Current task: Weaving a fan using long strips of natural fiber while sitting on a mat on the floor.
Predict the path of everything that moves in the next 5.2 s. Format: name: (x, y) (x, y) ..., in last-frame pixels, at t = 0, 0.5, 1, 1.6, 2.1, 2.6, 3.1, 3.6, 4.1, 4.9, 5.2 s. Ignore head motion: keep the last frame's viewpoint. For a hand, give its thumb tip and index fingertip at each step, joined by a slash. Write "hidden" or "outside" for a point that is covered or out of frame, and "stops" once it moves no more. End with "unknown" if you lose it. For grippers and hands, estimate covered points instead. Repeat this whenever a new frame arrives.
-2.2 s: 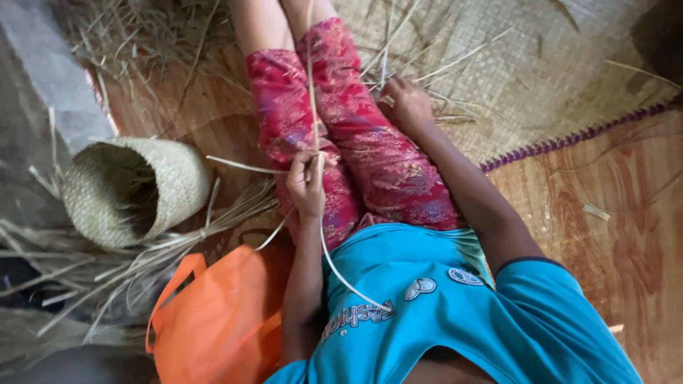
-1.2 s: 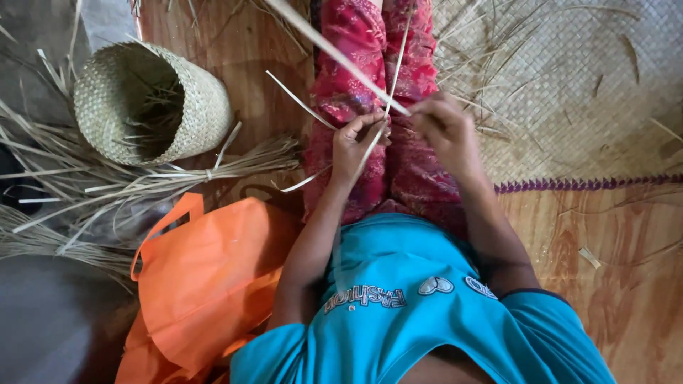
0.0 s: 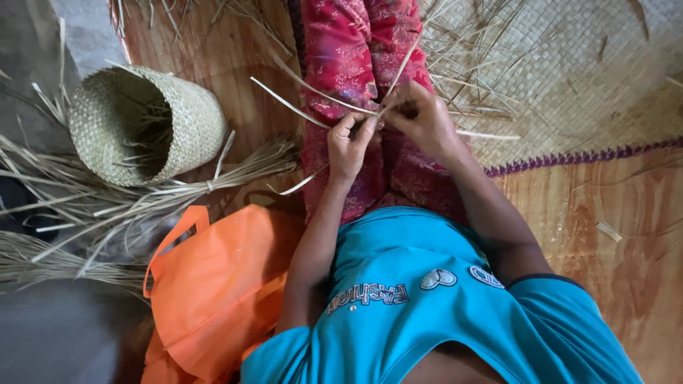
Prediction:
long pale fiber strip: (374, 113) (369, 103) (374, 109) (359, 110) (366, 108) (585, 46) (606, 75) (623, 98) (639, 95) stops
long pale fiber strip: hidden hidden hidden hidden hidden hidden hidden hidden hidden (461, 64) (360, 98)
left hand: (373, 120)/(375, 120) (376, 118)/(376, 116) (381, 119)/(380, 118) (365, 116)/(367, 119) (371, 122)/(372, 117) (368, 118)/(370, 111) (368, 115)/(370, 111) (364, 112)/(365, 105) (366, 118)/(369, 115) (377, 126)/(379, 125) (381, 125)/(383, 123)
right hand: (386, 118)/(388, 102) (395, 116)/(396, 107) (386, 120)/(387, 113) (440, 107)/(442, 101) (387, 123)/(390, 115) (588, 91)/(597, 86) outside (559, 110)/(563, 109) (427, 77)/(433, 72) (460, 79)/(458, 84) (393, 114)/(391, 113)

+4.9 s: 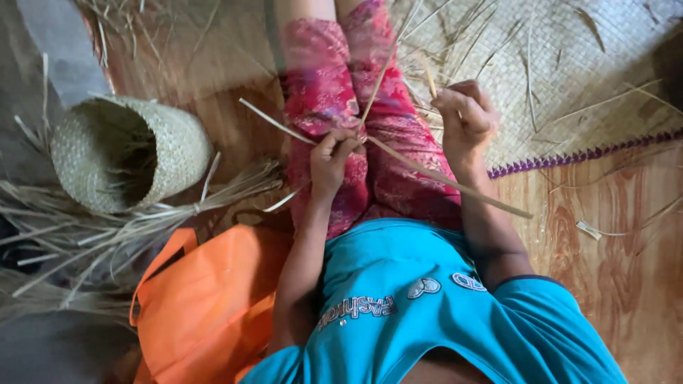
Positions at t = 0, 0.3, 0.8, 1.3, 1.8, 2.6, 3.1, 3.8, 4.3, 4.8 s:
interwoven bunch of fiber strips: (360, 132) (362, 129) (360, 130) (358, 131) (358, 130) (360, 129) (365, 133) (361, 127) (343, 133) (352, 137)
long pale fiber strip: (429, 79) (338, 114) (333, 125) (334, 121) (334, 126) (360, 128) (350, 128) (357, 125) (344, 131) (347, 138)
left hand: (357, 140)/(358, 138) (360, 139)/(362, 137) (359, 135)/(360, 134) (358, 135)/(358, 135) (357, 136)/(358, 136) (356, 134)/(359, 135) (364, 135)/(363, 139) (358, 134)/(358, 131) (339, 139)/(342, 129) (345, 146)/(349, 138)
right hand: (430, 93)/(428, 98) (370, 128)/(368, 126) (368, 134)/(371, 116) (363, 134)/(371, 121) (357, 130)/(362, 119) (369, 152)/(364, 150) (365, 136)/(364, 129) (372, 135)/(368, 137) (456, 63)/(457, 54) (393, 58)/(393, 51)

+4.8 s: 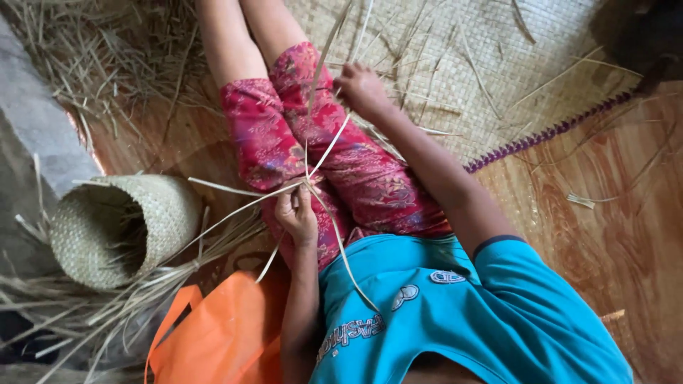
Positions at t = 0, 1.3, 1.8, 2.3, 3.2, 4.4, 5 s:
interwoven bunch of fiber strips: (306, 180) (314, 181) (313, 180) (317, 171) (330, 168) (320, 159) (312, 162)
long pale fiber strip: (302, 182) (303, 184) (304, 181) (310, 172) (314, 166) (300, 157) (296, 161)
long pale fiber strip: (362, 32) (408, 47) (404, 84) (334, 190) (247, 120) outside (295, 139)
left hand: (303, 190)/(304, 181) (310, 186)/(311, 182) (310, 184)/(311, 182) (314, 181)/(317, 173) (329, 178)/(329, 170) (318, 169)/(318, 163) (311, 169)/(313, 166)
right hand: (337, 93)/(335, 87) (386, 72)/(387, 72) (407, 78)/(407, 81) (416, 231)/(440, 230) (256, 119)/(254, 115) outside (317, 133)/(311, 131)

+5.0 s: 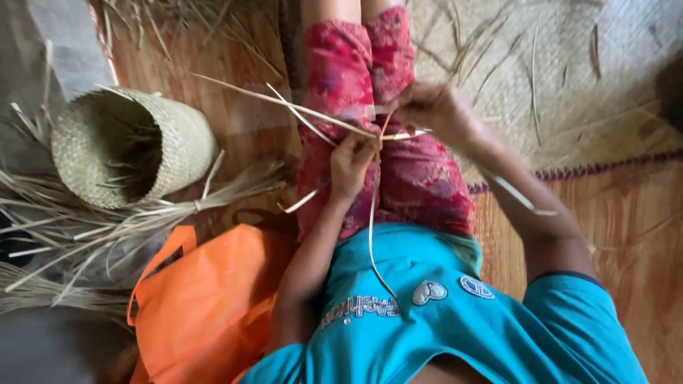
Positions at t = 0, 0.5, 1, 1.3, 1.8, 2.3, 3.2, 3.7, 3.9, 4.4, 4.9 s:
interwoven bunch of fiber strips: (379, 139) (381, 141) (382, 140) (384, 140) (382, 143) (379, 139) (376, 147) (375, 146) (374, 147) (353, 143) (359, 144)
long pale fiber strip: (384, 109) (365, 141) (371, 139) (371, 137) (370, 139) (364, 134) hidden hidden hidden hidden hidden
left hand: (375, 146)/(378, 143) (382, 145)/(382, 142) (381, 146)/(383, 144) (381, 148)/(382, 147) (381, 146)/(381, 147) (380, 140)/(379, 147) (377, 150)/(380, 150) (367, 146)/(372, 147) (374, 148)/(376, 153) (353, 140)/(359, 149) (362, 144)/(364, 148)
right hand: (399, 110)/(395, 106) (388, 141)/(393, 125) (388, 143)/(398, 123) (386, 142)/(398, 124) (384, 144)/(395, 128) (385, 144)/(386, 140) (385, 149)/(382, 149) (385, 150)/(382, 149) (384, 153)/(383, 151) (447, 152)/(445, 148) (384, 146)/(384, 140)

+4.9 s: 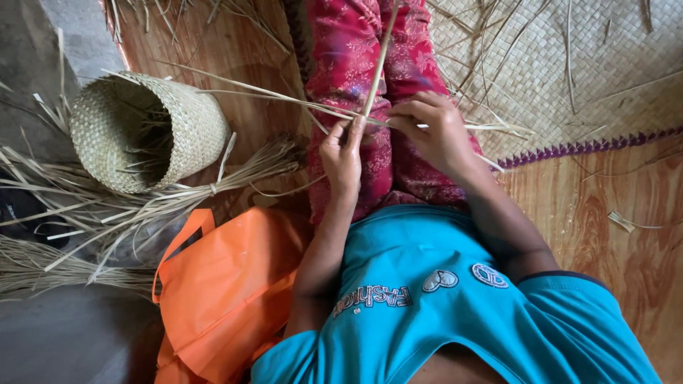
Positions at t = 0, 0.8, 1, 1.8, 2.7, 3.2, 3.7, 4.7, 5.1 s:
interwoven bunch of fiber strips: (363, 119) (369, 118) (370, 116) (376, 119) (379, 119) (378, 119) (379, 120) (382, 126) (382, 126)
right hand: (389, 122)/(389, 115) (370, 118)/(383, 114) (371, 128)/(373, 125) (380, 125)/(380, 124) (387, 124)/(386, 125) (386, 123)/(383, 123) (387, 122)/(384, 119) (387, 130)/(378, 112) (388, 131)/(385, 118)

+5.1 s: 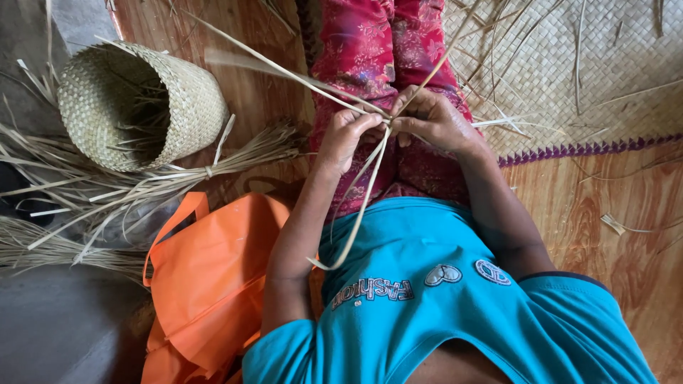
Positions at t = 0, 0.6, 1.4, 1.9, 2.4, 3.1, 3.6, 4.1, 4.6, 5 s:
interwoven bunch of fiber strips: (388, 121) (389, 120) (387, 119) (386, 117) (384, 117) (384, 115) (390, 118) (388, 118) (381, 111) (378, 111)
left hand: (380, 116)/(383, 114) (386, 111)/(383, 114) (385, 108)/(384, 108) (383, 107)/(379, 109) (381, 108)/(378, 110) (380, 106)/(381, 107) (393, 114)/(388, 113) (389, 114)/(382, 115) (382, 106)/(378, 105) (363, 101)/(370, 103)
right hand: (395, 126)/(393, 113) (396, 124)/(392, 108) (409, 114)/(417, 105) (413, 133)/(410, 125) (402, 127)/(403, 124) (399, 126)/(406, 118) (415, 132)/(414, 121) (399, 132)/(397, 121) (390, 125)/(385, 120) (391, 123)/(388, 120)

